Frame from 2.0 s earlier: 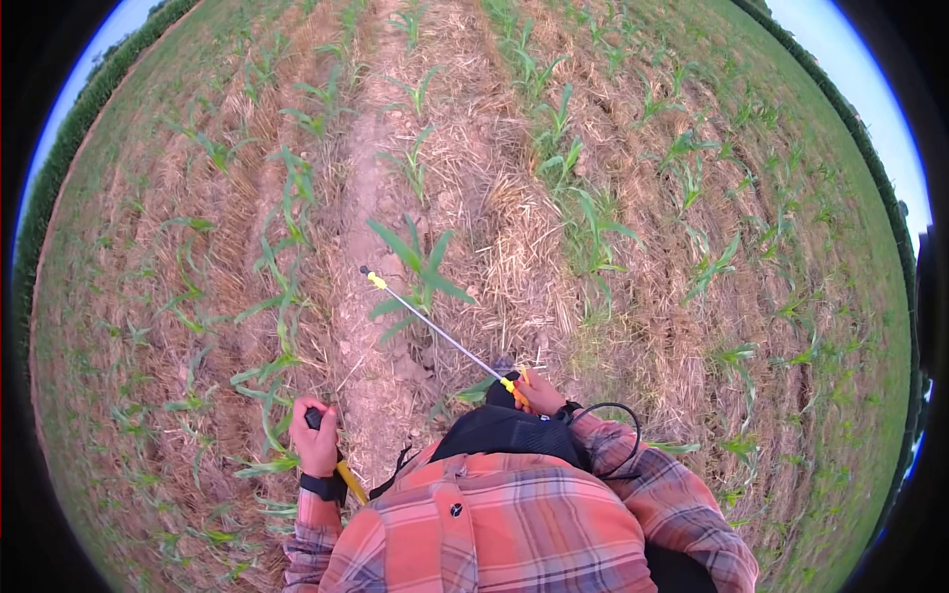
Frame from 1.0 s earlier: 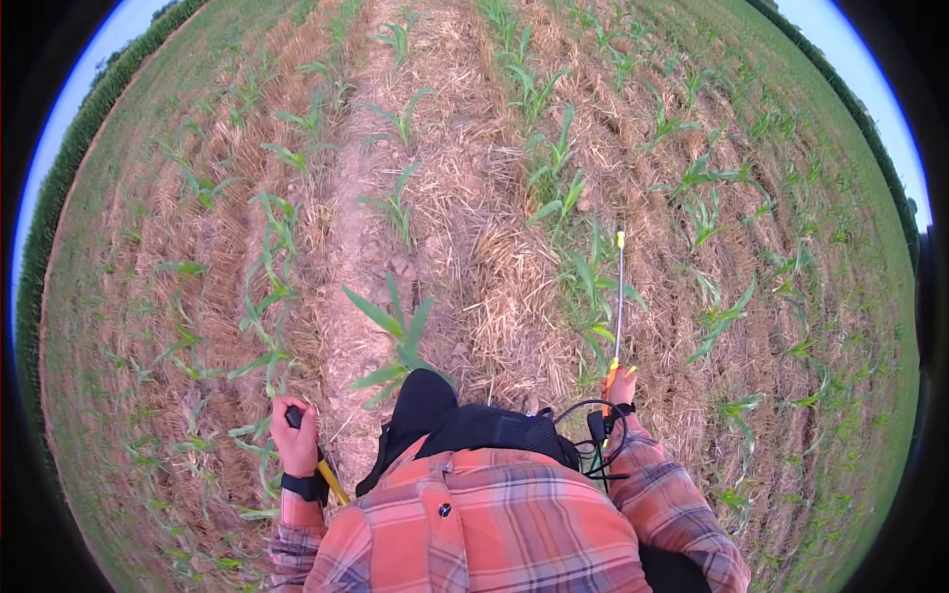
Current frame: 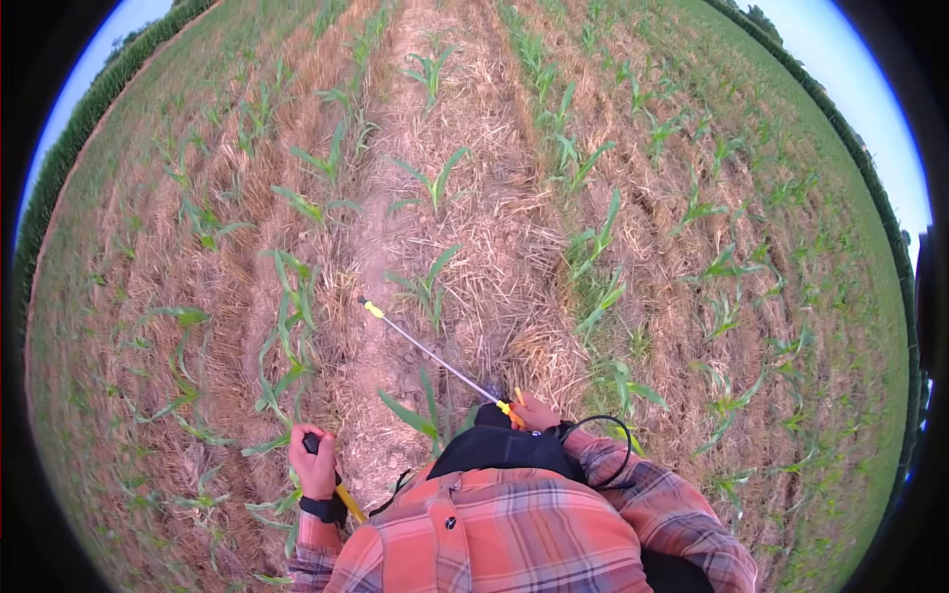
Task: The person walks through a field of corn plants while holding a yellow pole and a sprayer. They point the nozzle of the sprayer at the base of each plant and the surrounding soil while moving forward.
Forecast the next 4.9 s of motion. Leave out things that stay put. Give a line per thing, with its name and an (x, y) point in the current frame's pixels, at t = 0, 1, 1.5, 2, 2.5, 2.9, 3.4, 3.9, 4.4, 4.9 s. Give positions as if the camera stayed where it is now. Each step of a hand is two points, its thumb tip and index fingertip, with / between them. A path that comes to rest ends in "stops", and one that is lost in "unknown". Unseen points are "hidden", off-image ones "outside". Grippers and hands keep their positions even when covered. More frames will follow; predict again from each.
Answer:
metal spray wand with yellow nozzle and orange handle: (443, 363) (615, 255) (574, 211) (474, 161) (482, 137) (551, 138) (577, 136) (495, 73) (477, 60) (540, 53)
yellow pole with black grip: (338, 485) (400, 255) (395, 171) (372, 145) (394, 103) (423, 76) (428, 57) (415, 33) (423, 20) (457, 1)
left hand: (328, 434)/(320, 434) (403, 215)/(395, 212) (405, 148)/(399, 145) (381, 128)/(376, 127) (400, 88)/(395, 87) (429, 65)/(425, 63) (434, 49)/(430, 47) (419, 29)/(415, 28) (422, 17)/(418, 16) outside
right hand: (512, 403)/(514, 406) (620, 294)/(619, 300) (587, 249)/(587, 255) (511, 185)/(513, 192) (517, 160)/(520, 167) (568, 159)/(568, 165) (584, 158)/(582, 162) (517, 83)/(521, 87) (505, 68)/(508, 73) (551, 65)/(551, 67)

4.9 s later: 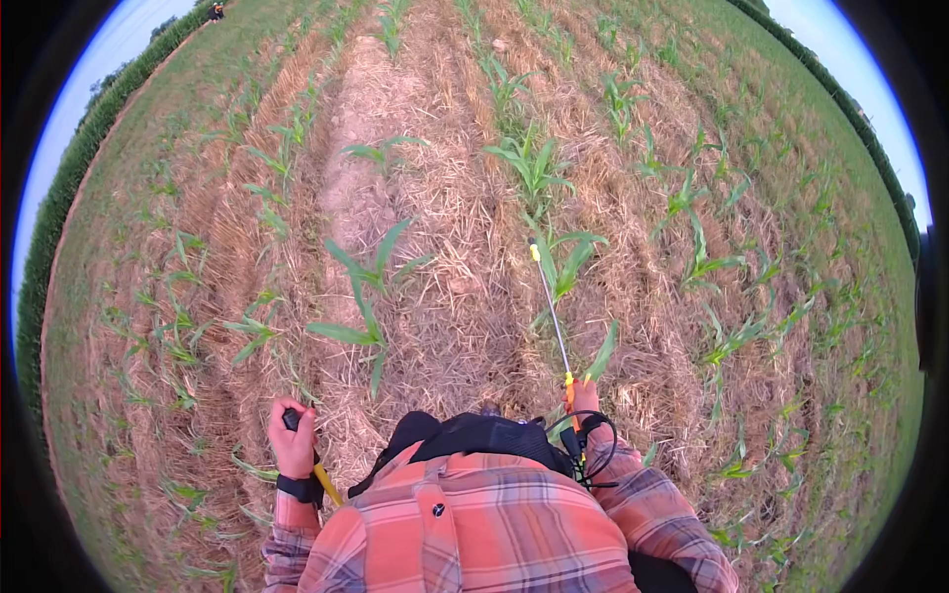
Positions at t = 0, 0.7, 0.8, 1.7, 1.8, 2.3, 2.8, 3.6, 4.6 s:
metal spray wand with yellow nozzle and orange handle: (556, 325) (523, 270) (493, 264) (457, 180) (478, 163) (562, 139) (488, 111) (414, 92) (501, 51)
yellow pole with black grip: (316, 467) (278, 347) (264, 330) (304, 188) (321, 167) (351, 128) (333, 94) (339, 73) (373, 35)
left hand: (310, 410)/(300, 411) (281, 303)/(274, 305) (268, 290)/(260, 292) (309, 166)/(302, 165) (325, 146)/(319, 146) (352, 111)/(345, 111) (337, 84)/(332, 84) (340, 67)/(337, 66) (367, 32)/(365, 34)
right hand: (576, 380)/(576, 384) (542, 316)/(545, 323) (518, 304)/(522, 310) (493, 210)/(495, 215) (509, 194)/(512, 200) (570, 165)/(570, 172) (506, 130)/(508, 135) (446, 94)/(450, 98) (511, 57)/(511, 62)

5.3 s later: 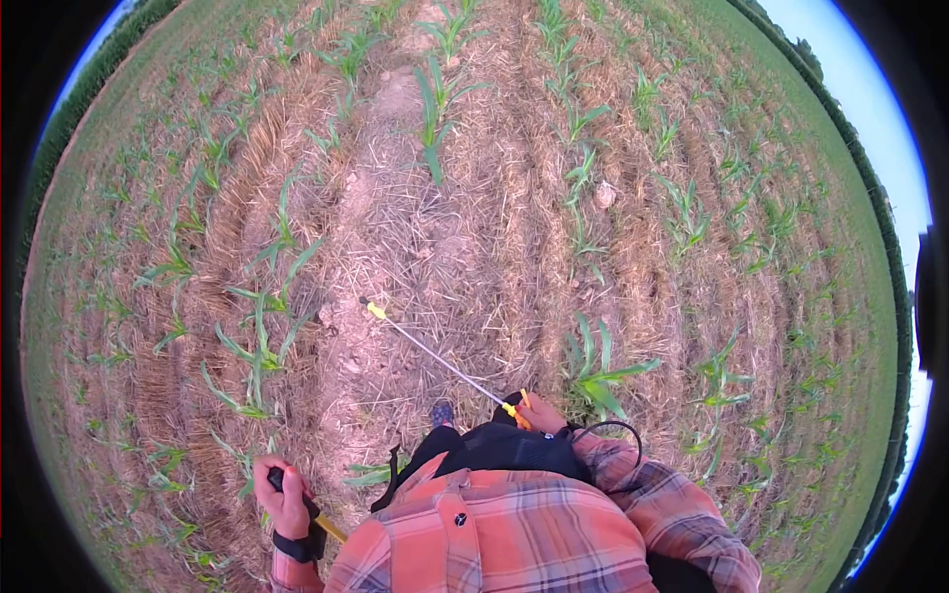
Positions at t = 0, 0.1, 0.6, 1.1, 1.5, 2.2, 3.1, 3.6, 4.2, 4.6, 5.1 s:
metal spray wand with yellow nozzle and orange handle: (448, 365) (444, 356) (545, 282) (656, 273) (594, 217) (510, 133) (611, 110) (536, 69) (498, 48) (549, 44) (582, 47)
yellow pole with black grip: (311, 511) (303, 514) (443, 348) (511, 263) (463, 194) (439, 124) (483, 42) (440, 31) (440, 20) outside outside
left hand: (285, 465)/(285, 469) (272, 466)/(273, 468) (438, 288)/(434, 294) (499, 210)/(487, 212) (468, 160)/(463, 161) (435, 100)/(432, 102) (483, 39)/(474, 29) (440, 27)/(435, 22) (437, 16)/(432, 12) outside outside
right hand: (518, 404)/(521, 407) (515, 396)/(517, 399) (583, 331)/(587, 334) (659, 313)/(658, 318) (611, 259)/(613, 266) (550, 160)/(552, 165) (618, 130)/(617, 135) (557, 85)/(559, 90) (527, 59)/(529, 63) (562, 57)/(563, 62) (584, 56)/(584, 59)

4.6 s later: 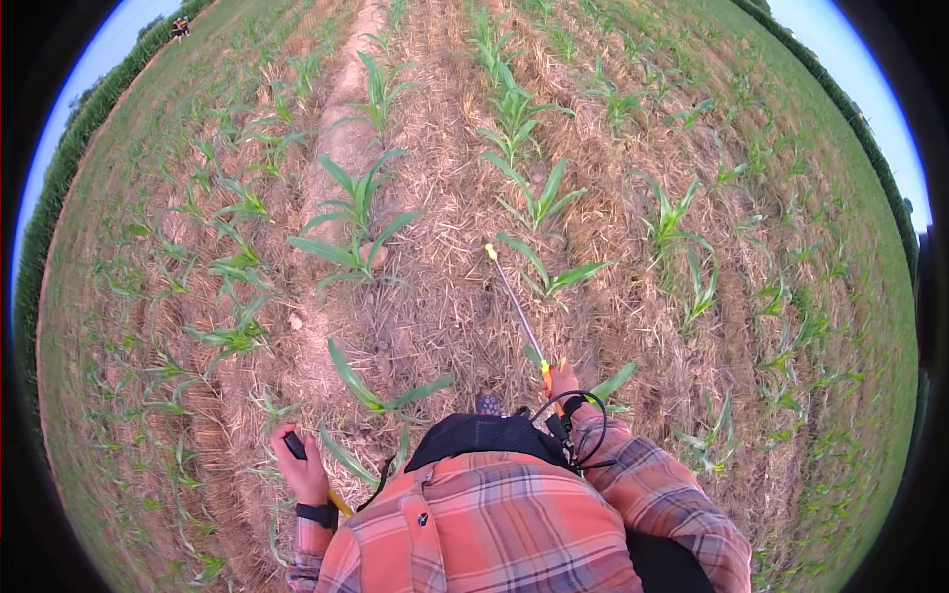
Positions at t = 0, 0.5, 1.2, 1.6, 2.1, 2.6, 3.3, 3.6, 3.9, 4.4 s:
metal spray wand with yellow nozzle and orange handle: (522, 316) (585, 280) (416, 215) (422, 188) (512, 132) (507, 120) (401, 87) (430, 68) (474, 56) (484, 50)
yellow pole with black grip: (323, 483) (309, 384) (269, 291) (283, 229) (331, 126) (329, 100) (324, 74) (346, 45) (368, 19) (367, 16)
left hand: (309, 442)/(295, 429) (303, 340)/(291, 327) (269, 262)/(260, 254) (282, 205)/(273, 197) (330, 111)/(324, 103) (330, 90)/(324, 84) (323, 69)/(319, 64) (343, 42)/(340, 37) (367, 17)/(363, 13) (366, 14)/(363, 11)
right hand: (551, 366)/(553, 370) (592, 321)/(592, 327) (460, 241)/(465, 248) (461, 206)/(465, 213) (528, 157)/(530, 164) (518, 135)/(520, 142) (432, 90)/(435, 97) (454, 75)/(456, 81) (488, 67)/(490, 71) (492, 57)/(491, 61)

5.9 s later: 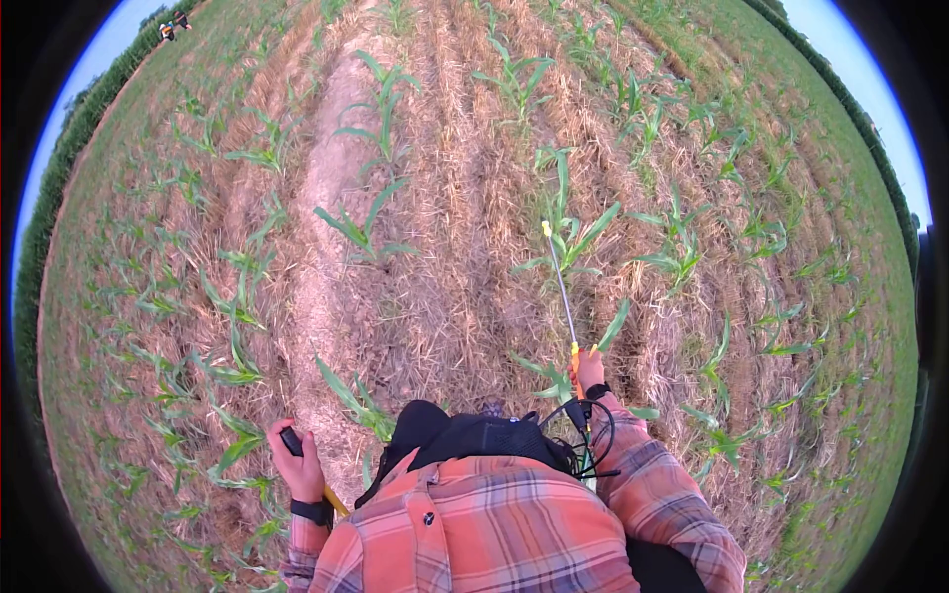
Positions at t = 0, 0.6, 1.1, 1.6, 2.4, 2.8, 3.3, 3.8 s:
metal spray wand with yellow nozzle and orange handle: (565, 301) (479, 234) (392, 213) (489, 146) (499, 114) (423, 84) (453, 63) (518, 42)
yellow pole with black grip: (319, 480) (264, 343) (265, 281) (320, 155) (332, 87) (326, 69) (353, 38) (375, 15)
left hand: (306, 435)/(291, 424) (263, 303)/(252, 293) (265, 250)/(255, 241) (319, 134)/(311, 124) (337, 77)/(331, 71) (331, 62)/(325, 57) (353, 33)/(349, 29) (374, 12)/(369, 8)
right hand: (583, 349)/(582, 354) (509, 276)/(514, 284) (443, 235)/(448, 241) (515, 173)/(516, 180) (513, 132)/(518, 139) (454, 92)/(457, 97) (476, 72)/(478, 78) (527, 52)/(527, 56)

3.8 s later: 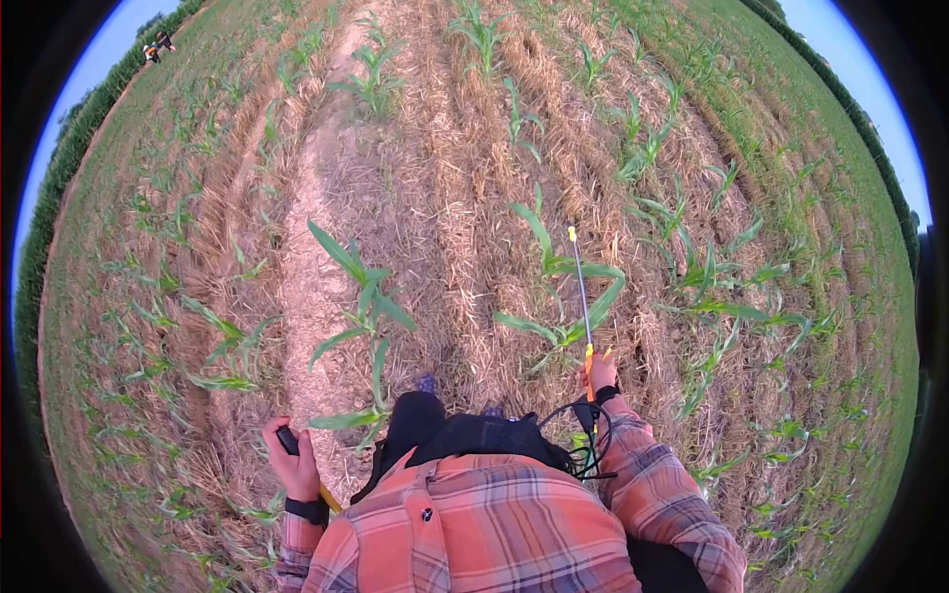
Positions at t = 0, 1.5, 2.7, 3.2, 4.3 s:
metal spray wand with yellow nozzle and orange handle: (584, 308) (459, 162) (414, 94) (419, 73) (443, 26)
yellow pole with black grip: (314, 479) (308, 165) (308, 88) (325, 59) (358, 27)
left hand: (302, 434)/(288, 422) (309, 147)/(301, 137) (312, 81)/(307, 77) (326, 54)/(320, 50) (360, 23)/(357, 21)
right hand: (597, 351)/(594, 355) (490, 186)/(494, 191) (445, 101)/(449, 107) (446, 79)/(449, 83) (457, 31)/(458, 34)

